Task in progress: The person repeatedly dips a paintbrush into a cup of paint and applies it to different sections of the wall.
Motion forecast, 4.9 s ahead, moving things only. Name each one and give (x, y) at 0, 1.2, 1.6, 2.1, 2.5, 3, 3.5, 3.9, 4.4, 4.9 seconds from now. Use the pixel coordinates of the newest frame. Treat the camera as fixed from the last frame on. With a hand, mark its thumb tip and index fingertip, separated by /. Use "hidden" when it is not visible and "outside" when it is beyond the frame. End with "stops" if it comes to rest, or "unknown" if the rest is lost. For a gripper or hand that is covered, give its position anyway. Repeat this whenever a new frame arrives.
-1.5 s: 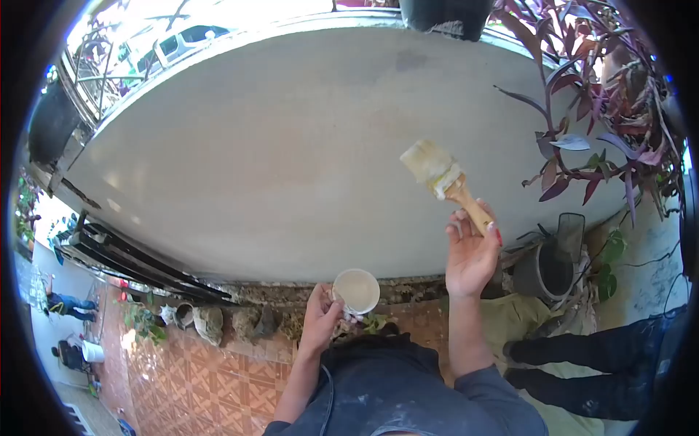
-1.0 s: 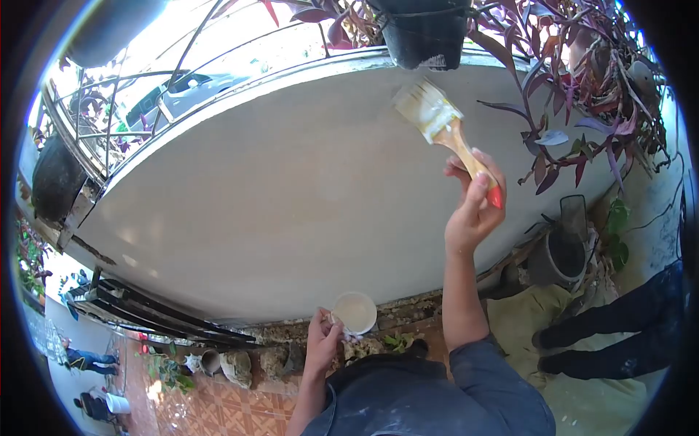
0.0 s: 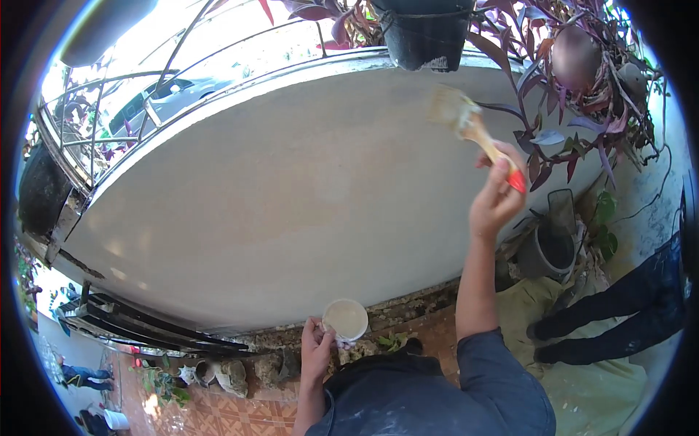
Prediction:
wooden paintbrush with red tip: (475, 131) (374, 305) (347, 327) (367, 306) (387, 288) (384, 290) (390, 183) (365, 193) (369, 218) (365, 227)
white cup of paint: (345, 319) (344, 315) (335, 328) (332, 327) (341, 319) (332, 311) (309, 322) (308, 326) (311, 329) (320, 330)
left hand: (333, 327)/(327, 324) (332, 324)/(328, 323) (328, 337)/(323, 335) (323, 335)/(319, 332) (329, 327)/(325, 325) (322, 321)/(314, 315) (297, 332)/(291, 330) (297, 336)/(291, 335) (300, 339)/(293, 339) (308, 340)/(301, 340)
right hand: (497, 157)/(490, 143) (399, 302)/(395, 296) (351, 328)/(351, 319) (395, 287)/(387, 289) (424, 265)/(409, 271) (421, 269)/(407, 274) (441, 209)/(429, 191) (408, 219)/(400, 200) (397, 236)/(392, 225) (401, 243)/(394, 231)

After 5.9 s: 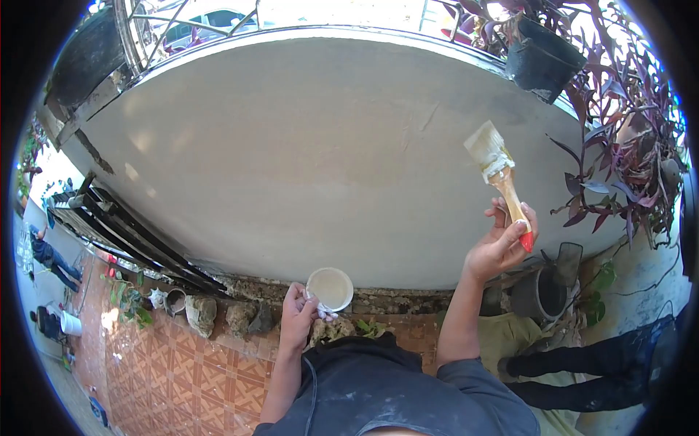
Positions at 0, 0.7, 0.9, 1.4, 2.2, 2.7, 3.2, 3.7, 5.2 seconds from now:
wooden paintbrush with red tip: (500, 178) (490, 182) (461, 183) (457, 202) (473, 151) (445, 153) (488, 157) (392, 154) (425, 173)
white cup of paint: (330, 290) (333, 284) (336, 285) (332, 288) (340, 284) (304, 290) (320, 287) (325, 288) (316, 289)
left hand: (315, 296)/(308, 295) (317, 290)/(312, 287) (320, 290)/(314, 286) (318, 294)/(312, 292) (325, 288)/(319, 286) (290, 296)/(283, 295) (304, 293)/(298, 291) (310, 293)/(304, 290) (302, 294)/(295, 292)
right hand: (523, 221)/(522, 203) (491, 207)/(496, 198) (463, 216)/(468, 206) (453, 230)/(459, 220) (494, 179)/(496, 169) (446, 177)/(454, 165) (502, 184)/(502, 173) (405, 185)/(410, 172) (424, 199)/(430, 190)

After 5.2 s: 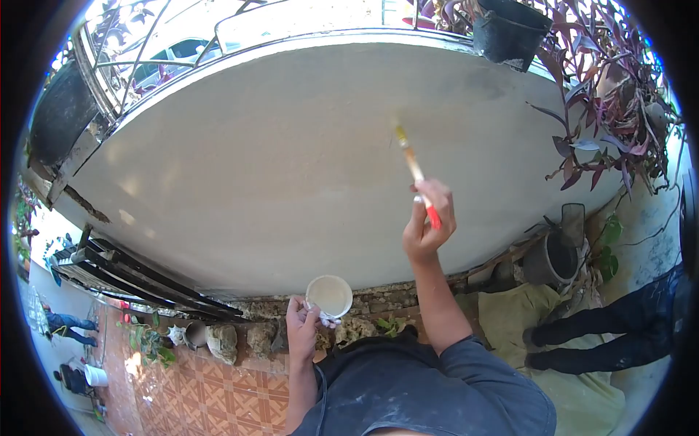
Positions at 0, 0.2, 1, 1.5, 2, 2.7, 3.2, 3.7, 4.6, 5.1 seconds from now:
wooden paintbrush with red tip: (413, 165) (404, 163) (423, 170) (391, 205) (456, 195) (426, 160) (419, 160) (416, 153) (471, 248) (446, 216)
white cup of paint: (329, 298) (338, 296) (355, 293) (350, 298) (352, 300) (355, 298) (355, 299) (355, 303) (372, 297) (383, 284)
left hand: (316, 305)/(309, 305) (324, 305)/(318, 302) (340, 302)/(334, 299) (336, 308)/(330, 307) (340, 309)/(333, 308) (341, 306)/(334, 305) (340, 308)/(334, 308) (341, 312)/(333, 312) (359, 305)/(353, 304) (369, 292)/(363, 289)
right hand: (416, 191)/(421, 181) (421, 193)/(421, 183) (440, 191)/(435, 184) (398, 225)/(400, 216) (458, 220)/(460, 211) (446, 189)/(446, 175) (433, 180)/(437, 171) (443, 165)/(437, 158) (486, 263)/(477, 257) (463, 226)/(464, 220)

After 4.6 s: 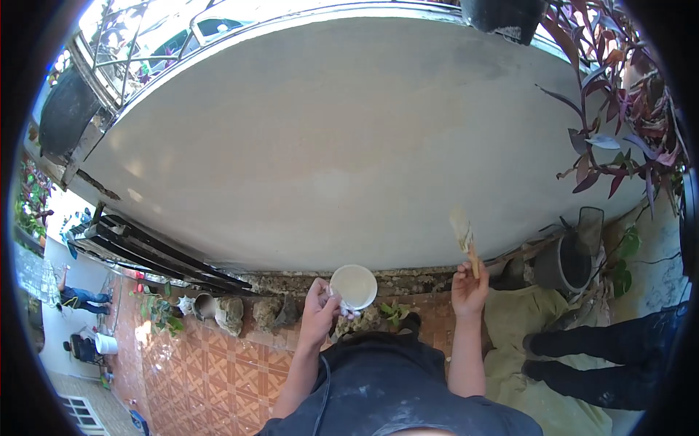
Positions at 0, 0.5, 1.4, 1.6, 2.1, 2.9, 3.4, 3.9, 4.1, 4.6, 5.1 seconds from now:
wooden paintbrush with red tip: (469, 244) (436, 208) (476, 199) (437, 196) (419, 165) (440, 172) (497, 184) (416, 173) (460, 175) (429, 207) (410, 193)
white cup of paint: (353, 287) (365, 275) (335, 281) (341, 282) (371, 276) (355, 282) (366, 282) (399, 281) (381, 286) (299, 299) (325, 293)
left hand: (338, 293)/(332, 291) (349, 281)/(344, 277) (321, 285)/(317, 282) (325, 286)/(321, 283) (355, 281)/(349, 276) (338, 288)/(332, 284) (351, 286)/(346, 283) (383, 285)/(378, 281) (365, 290)/(360, 284) (286, 308)/(279, 308) (310, 298)/(305, 297)
right hand: (483, 263)/(475, 255) (454, 221)/(457, 214) (487, 216)/(488, 207) (452, 217)/(444, 197) (451, 187)/(421, 168) (458, 194)/(447, 172) (510, 212)/(505, 185) (443, 196)/(415, 171) (479, 199)/(463, 174) (422, 236)/(435, 212) (416, 215)/(420, 189)

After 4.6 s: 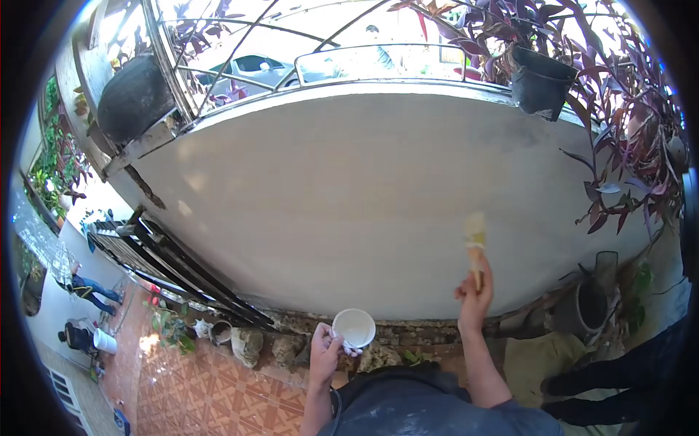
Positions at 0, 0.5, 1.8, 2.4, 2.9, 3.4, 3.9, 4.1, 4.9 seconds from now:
wooden paintbrush with red tip: (475, 251) (461, 239) (504, 224) (493, 221) (543, 210) (485, 183) (477, 186) (405, 243) (486, 309)
white cup of paint: (354, 328) (379, 324) (368, 322) (406, 323) (441, 319) (397, 316) (378, 317) (387, 315) (456, 311)
left hand: (341, 335)/(333, 335) (365, 327)/(359, 326) (354, 326)/(350, 323) (393, 327)/(389, 323) (428, 322)/(425, 318) (382, 319)/(379, 316) (363, 320)/(360, 316) (374, 318)/(370, 313) (445, 315)/(442, 313)
right hand: (469, 275)/(480, 255) (466, 257)/(468, 236) (496, 245)/(505, 227) (481, 242)/(491, 223) (533, 229)/(543, 215) (501, 203)/(495, 183) (463, 206)/(476, 190) (427, 266)/(423, 244) (502, 314)/(498, 309)

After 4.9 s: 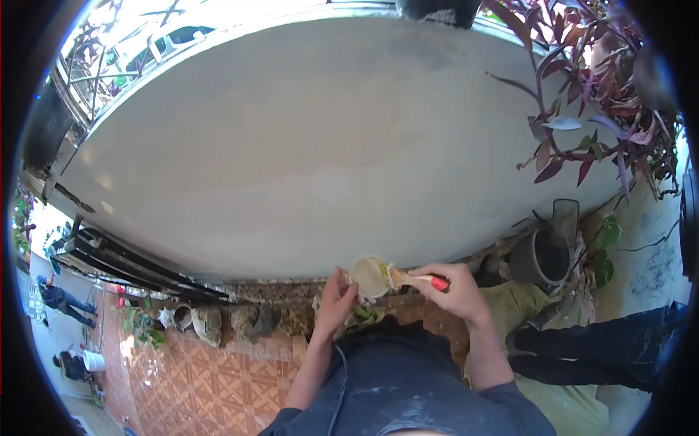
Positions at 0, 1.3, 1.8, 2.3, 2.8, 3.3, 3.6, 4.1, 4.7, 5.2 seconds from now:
wooden paintbrush with red tip: (400, 278) (312, 271) (410, 109) (482, 119) (474, 126) (448, 109) (473, 125) (430, 134) (397, 92) (518, 106)
white cup of paint: (370, 277) (262, 286) (328, 278) (348, 280) (323, 280) (317, 276) (320, 276) (327, 279) (317, 282) (321, 277)
left hand: (358, 282)/(354, 281) (249, 291)/(245, 287) (313, 285)/(306, 281) (333, 289)/(328, 288) (309, 286)/(303, 283) (301, 283)/(296, 280) (304, 284)/(299, 281) (312, 285)/(306, 282) (301, 286)/(297, 286) (306, 283)/(300, 281)
right hand: (421, 284)/(416, 277) (351, 263)/(334, 266) (469, 135)/(451, 118) (527, 149)/(515, 135) (510, 164)/(505, 146) (479, 147)/(476, 129) (508, 170)/(501, 150) (481, 154)/(470, 146) (434, 114)/(432, 99) (543, 140)/(549, 127)

